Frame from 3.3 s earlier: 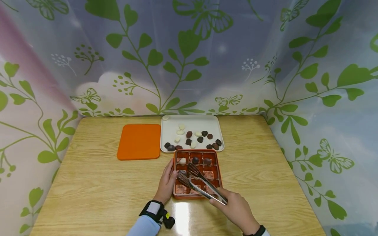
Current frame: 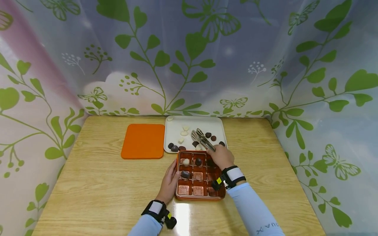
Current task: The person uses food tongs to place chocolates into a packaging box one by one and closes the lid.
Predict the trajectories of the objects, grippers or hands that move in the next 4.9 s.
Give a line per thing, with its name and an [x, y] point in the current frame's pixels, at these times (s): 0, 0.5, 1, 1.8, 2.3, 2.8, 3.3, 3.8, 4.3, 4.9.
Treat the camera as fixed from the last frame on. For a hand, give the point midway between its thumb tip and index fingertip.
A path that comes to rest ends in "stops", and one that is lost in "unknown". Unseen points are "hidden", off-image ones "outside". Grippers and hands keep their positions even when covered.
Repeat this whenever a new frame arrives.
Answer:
metal food tongs: [203, 140] [203, 140] [204, 141] [211, 145] [214, 169] [215, 182] [216, 184] [213, 184] [218, 177] [216, 160]
oval brown chocolate: [196, 134] [197, 135] [197, 135] [200, 135] [200, 158] [200, 171] [200, 173] [198, 175] stops
right hand: [209, 151] [209, 151] [210, 151] [217, 153] [221, 175] [222, 188] [221, 190] [219, 190] [224, 183] [223, 166]

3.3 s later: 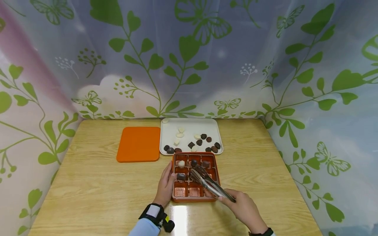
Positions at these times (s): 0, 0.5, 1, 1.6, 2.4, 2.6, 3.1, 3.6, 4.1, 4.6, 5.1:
metal food tongs: [211, 184] [209, 184] [213, 177] [211, 161] [216, 144] [214, 143] [212, 142] stops
right hand: [217, 190] [215, 190] [219, 183] [218, 166] [222, 150] [220, 149] [216, 152] [215, 151] [215, 150] stops

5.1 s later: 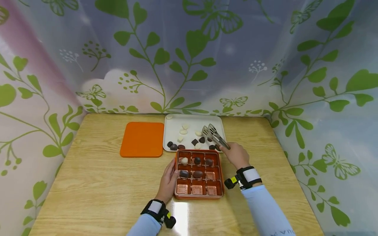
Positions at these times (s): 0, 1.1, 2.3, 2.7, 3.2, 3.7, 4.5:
metal food tongs: [216, 137] [230, 174] [226, 182] [226, 184] [222, 179] [215, 160] [194, 143]
round dark chocolate: [209, 130] [215, 161] [212, 172] [210, 176] stops
right hand: [220, 146] [234, 180] [232, 189] [232, 190] [229, 185] [222, 167] [202, 153]

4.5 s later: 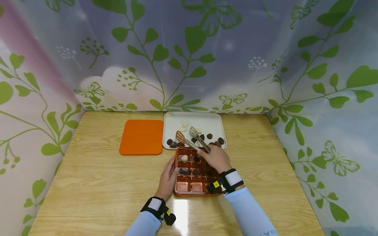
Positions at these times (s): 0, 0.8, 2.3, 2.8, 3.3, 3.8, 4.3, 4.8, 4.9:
metal food tongs: [193, 141] [189, 140] [190, 140] [195, 141] [206, 154] [205, 185] [205, 192] stops
angular white chocolate: hidden hidden [181, 136] [185, 135] [190, 146] [187, 175] [187, 183] [184, 186] [184, 186]
right hand: [202, 151] [197, 150] [197, 149] [202, 149] [213, 161] [213, 189] [212, 197] stops

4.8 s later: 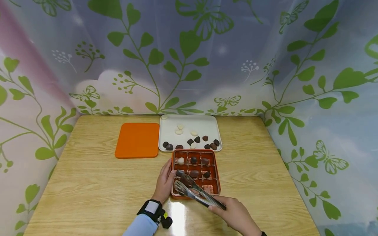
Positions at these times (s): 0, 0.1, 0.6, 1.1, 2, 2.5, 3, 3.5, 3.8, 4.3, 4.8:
metal food tongs: [200, 192] [200, 192] [201, 195] [203, 183] [198, 142] [188, 134] [185, 131] [186, 132] [186, 133] [189, 132] [197, 144]
small white chocolate: [180, 127] [180, 127] [180, 127] [180, 127] [180, 127] [180, 127] [180, 127] [181, 126] [181, 127] [183, 126] [186, 136]
right hand: [207, 198] [207, 197] [209, 197] [212, 186] [205, 150] [195, 143] [191, 141] [192, 142] [193, 143] [196, 142] [204, 152]

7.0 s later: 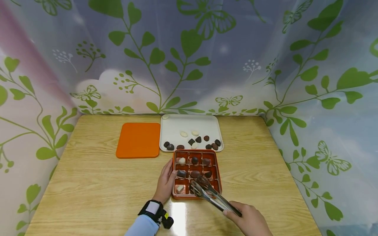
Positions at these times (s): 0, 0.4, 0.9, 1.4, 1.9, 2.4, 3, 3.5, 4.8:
metal food tongs: [215, 197] [216, 196] [219, 177] [227, 153] [227, 153] [224, 150] [225, 150] [224, 150] [233, 180]
reddish-brown chocolate: [214, 146] [214, 146] [214, 146] [214, 146] [214, 146] [214, 146] [214, 146] [215, 145] [218, 169]
right hand: [222, 202] [223, 201] [225, 183] [232, 160] [231, 161] [229, 160] [228, 159] [228, 159] [237, 188]

